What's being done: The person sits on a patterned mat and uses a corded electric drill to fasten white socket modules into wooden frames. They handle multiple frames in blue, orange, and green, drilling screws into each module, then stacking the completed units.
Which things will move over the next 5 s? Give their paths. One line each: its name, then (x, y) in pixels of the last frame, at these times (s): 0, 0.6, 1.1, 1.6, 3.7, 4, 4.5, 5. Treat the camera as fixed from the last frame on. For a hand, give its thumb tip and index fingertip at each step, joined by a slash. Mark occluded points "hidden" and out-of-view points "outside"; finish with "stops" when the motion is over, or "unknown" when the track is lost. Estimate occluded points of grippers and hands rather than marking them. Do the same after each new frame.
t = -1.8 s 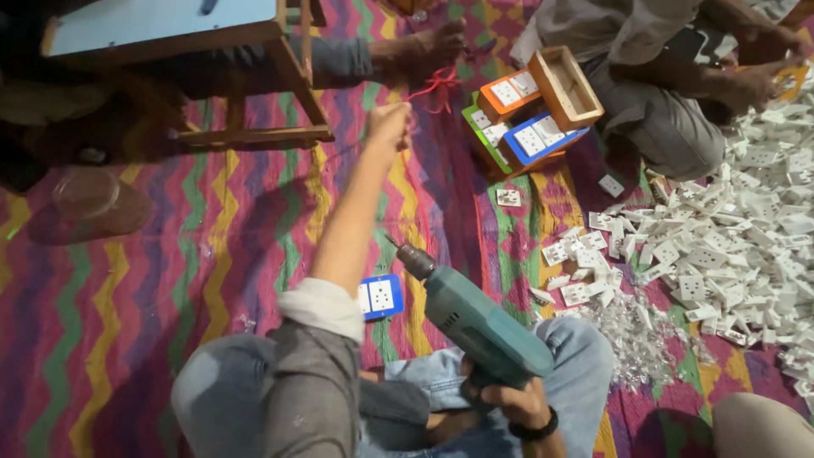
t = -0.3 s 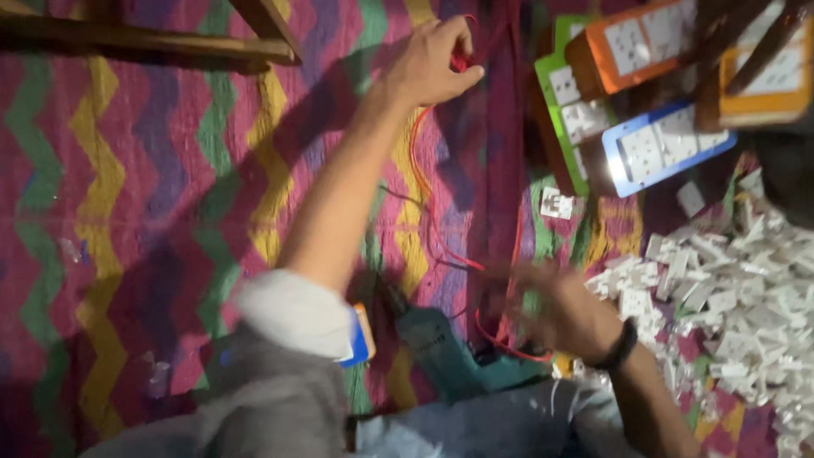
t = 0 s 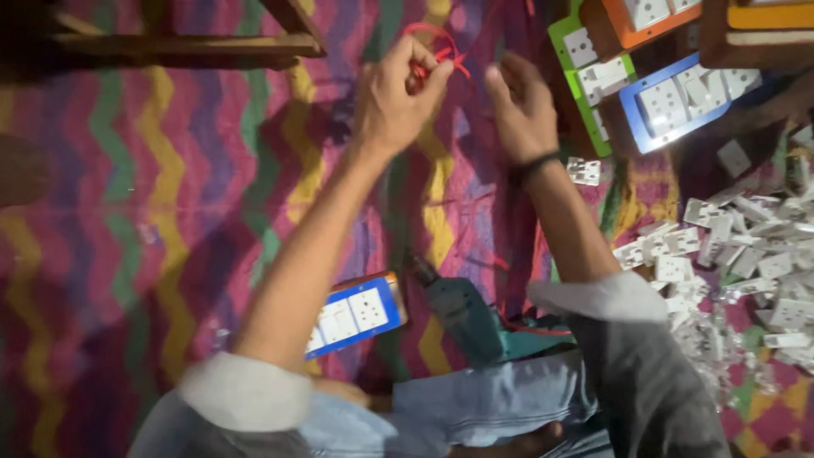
teal electric drill: (464, 318) (464, 318) (464, 318) (464, 318) (464, 318) (471, 308) (453, 319) (516, 408)
red power cord: (435, 57) (377, 126) (425, 151) (389, 181) hidden (421, 190) (407, 197) (407, 290)
left hand: (447, 65)/(427, 65) (314, 181)/(289, 161) (361, 287)/(353, 291) (314, 268)/(303, 271) unknown
right hand: (486, 67)/(493, 55) (513, 43)/(505, 57) outside/(484, 4) (450, 158)/(459, 137) (495, 313)/(506, 287) (501, 363)/(496, 288) (474, 381)/(484, 290) outside/(522, 417)

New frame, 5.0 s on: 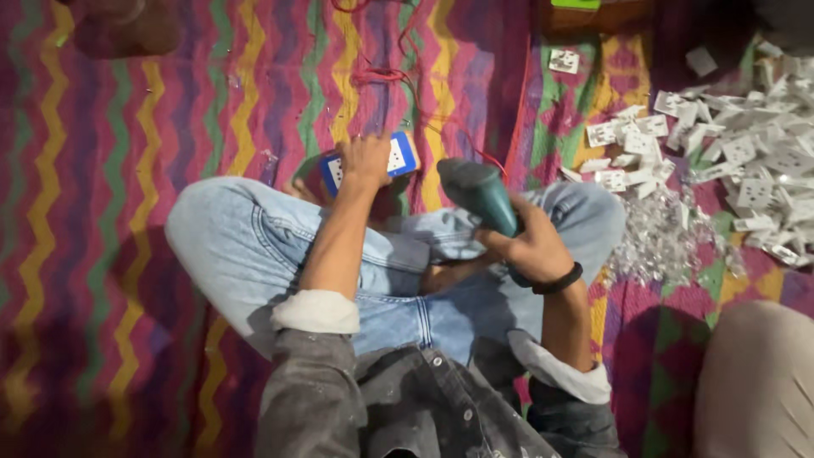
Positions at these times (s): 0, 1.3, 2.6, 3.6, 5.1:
teal electric drill: (481, 193) (564, 235) (468, 281) (496, 243) (482, 268)
left hand: (385, 181)/(383, 138) (511, 194)/(510, 189) (460, 233)/(448, 214) (469, 178)/(466, 165) (448, 222)/(451, 219)
right hand: (483, 238)/(485, 206) (548, 320)/(553, 256) (486, 363)/(466, 309) (499, 316)/(481, 280) (499, 332)/(472, 303)

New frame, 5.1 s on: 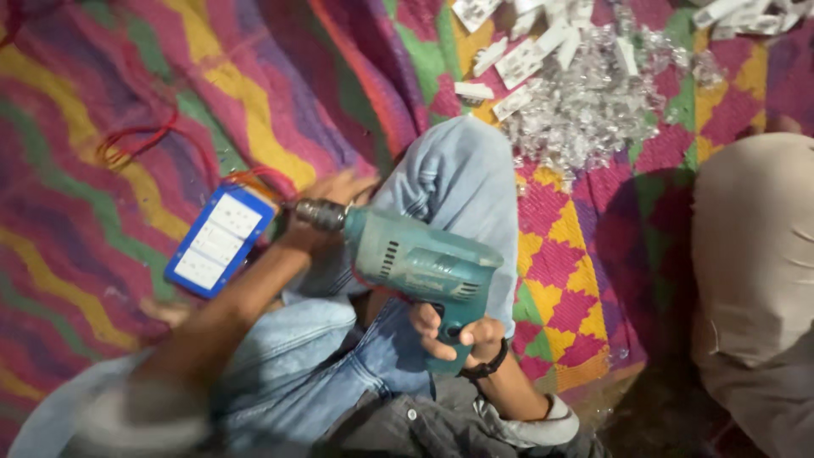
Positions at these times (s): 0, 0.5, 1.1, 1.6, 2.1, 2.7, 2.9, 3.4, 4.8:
teal electric drill: (420, 261) (394, 254) (403, 262) (433, 266) (418, 236) (419, 232) (385, 247) (335, 277) (326, 290)
blue socket panel: (220, 240) (220, 240) (220, 240) (220, 240) (220, 240) (220, 240) (212, 239) (224, 250) (235, 248)
orange socket panel: hidden hidden outside outside outside (106, 245) stops
wooden box frame: hidden hidden outside hidden hidden (154, 218) stops
left hand: (358, 212)/(360, 203) (465, 42)/(423, 20) outside outside unknown
right hand: (470, 337)/(429, 315) (441, 329)/(406, 293) (639, 273)/(604, 226) (493, 302)/(457, 278) (461, 311)/(424, 262) (449, 303)/(428, 245) (422, 312)/(401, 269) (380, 335)/(362, 315) (364, 343)/(353, 317)

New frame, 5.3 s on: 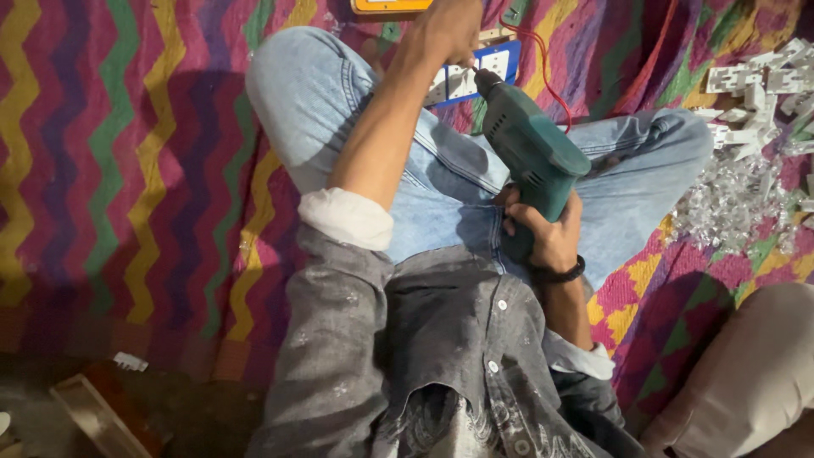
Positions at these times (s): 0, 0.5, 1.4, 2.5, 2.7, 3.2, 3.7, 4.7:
teal electric drill: (530, 142) (524, 149) (504, 147) (554, 153) (545, 147) (532, 138) (527, 138) (523, 137)
blue socket panel: (463, 76) (461, 73) (462, 70) (453, 17) (471, 42) (471, 44) (477, 45) (482, 39)
left hand: (465, 64)/(464, 47) (456, 49)/(456, 32) (438, 22)/(438, 15) outside outside (464, 18)/(447, 28) (468, 24)/(453, 30) (465, 39)/(453, 32)
right hand: (514, 208)/(519, 182) (509, 211)/(514, 190) (499, 210)/(506, 191) (535, 221)/(536, 197) (525, 212)/(530, 192) (511, 209)/(515, 194) (507, 208)/(516, 189) (506, 205)/(513, 188)

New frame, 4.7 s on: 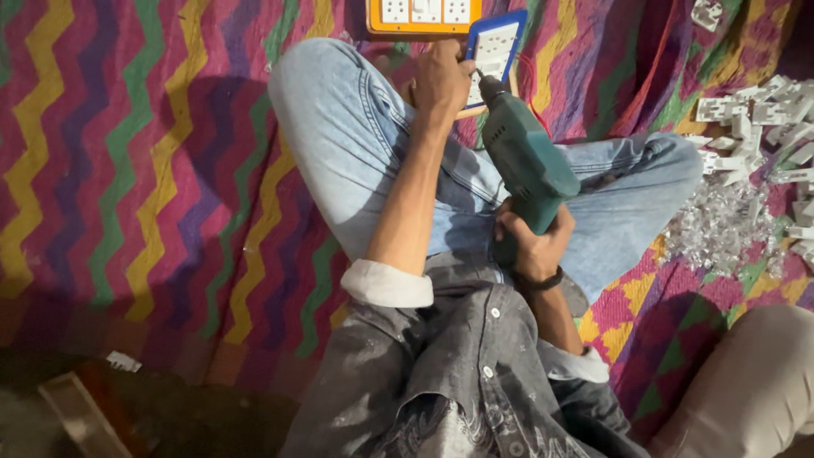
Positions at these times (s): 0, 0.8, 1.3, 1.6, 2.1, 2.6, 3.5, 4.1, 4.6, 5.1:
teal electric drill: (525, 153) (523, 154) (528, 158) (521, 158) (527, 159) (523, 161) (521, 159) (609, 182) (605, 169) (606, 165)
blue socket panel: (490, 61) (489, 62) (489, 60) (490, 60) (487, 56) (483, 58) (481, 70) (474, 56) outside (469, 7)
left hand: (472, 63)/(462, 55) (472, 63)/(462, 58) (471, 64)/(455, 48) (468, 68)/(455, 47) (464, 72)/(454, 47) (461, 71)/(454, 50) (465, 75)/(453, 54) (462, 79)/(449, 53) (477, 4)/outside outside
right hand: (507, 215)/(514, 200) (503, 216)/(514, 198) (511, 217)/(515, 195) (505, 213)/(518, 189) (510, 210)/(513, 193) (510, 213)/(517, 194) (509, 211)/(520, 186) (593, 240)/(593, 201) (595, 230)/(591, 186) (601, 226)/(593, 181)

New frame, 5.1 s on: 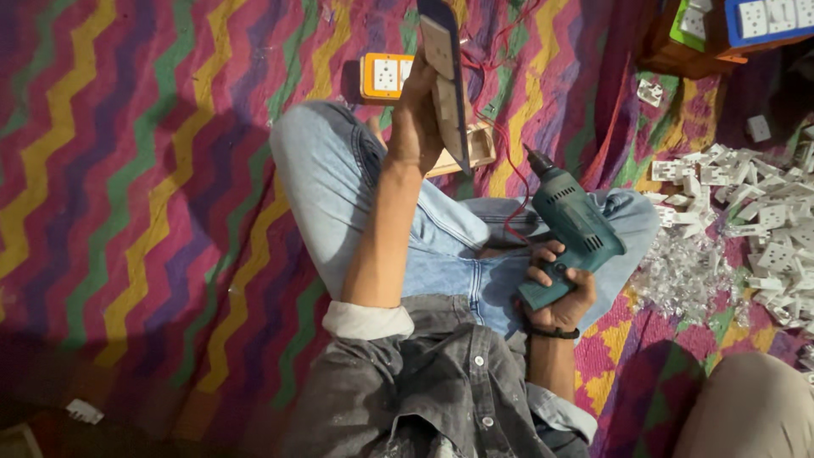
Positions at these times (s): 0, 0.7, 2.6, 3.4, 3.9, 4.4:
teal electric drill: (574, 219) (576, 223) (559, 240) (628, 234) (522, 198) (519, 192)
blue socket panel: (446, 83) (432, 109) (346, 15) hidden hidden hidden
wooden box frame: (452, 149) (452, 149) outside hidden hidden hidden
orange socket panel: (398, 75) (398, 75) (398, 75) (451, 131) (454, 134) (454, 139)
left hand: (430, 67)/(444, 40) (441, 107)/(418, 100) (373, 78)/(380, 20) (461, 141)/(482, 119) (472, 141)/(477, 118) (472, 131)/(476, 122)
right hand: (573, 276)/(564, 234) (572, 279)/(564, 239) (554, 292)/(551, 253) (589, 290)/(605, 276) (507, 253)/(516, 234) (502, 243)/(511, 229)

